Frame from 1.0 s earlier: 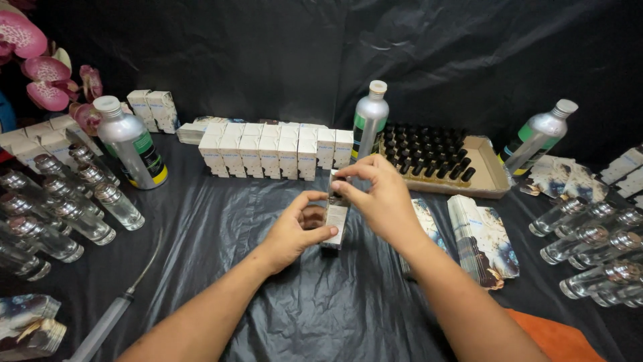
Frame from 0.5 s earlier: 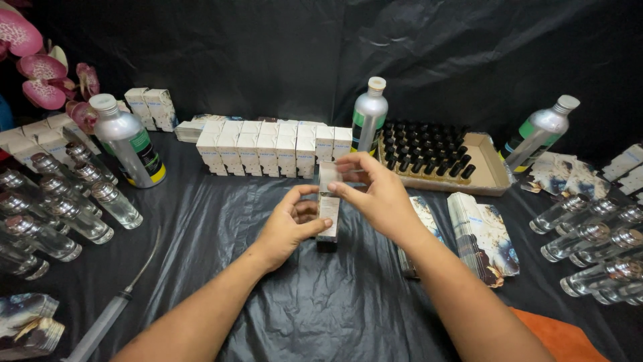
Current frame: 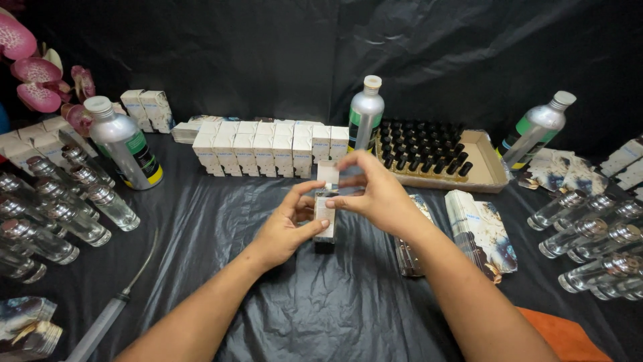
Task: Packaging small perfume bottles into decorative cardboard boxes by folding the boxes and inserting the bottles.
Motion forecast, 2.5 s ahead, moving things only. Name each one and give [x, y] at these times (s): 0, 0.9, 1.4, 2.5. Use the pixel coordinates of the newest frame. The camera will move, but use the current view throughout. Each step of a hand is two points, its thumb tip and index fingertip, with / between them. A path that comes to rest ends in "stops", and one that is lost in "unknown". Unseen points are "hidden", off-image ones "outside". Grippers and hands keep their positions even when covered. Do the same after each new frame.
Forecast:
small white printed perfume box: [325, 217] [323, 217] [309, 195] [326, 181]
left hand: [329, 224]/[323, 182] [326, 223]/[311, 180] [313, 200]/[298, 166] [317, 189]/[325, 176]
right hand: [329, 204]/[339, 169] [328, 200]/[321, 191] [298, 230]/[319, 178] [357, 191]/[352, 170]

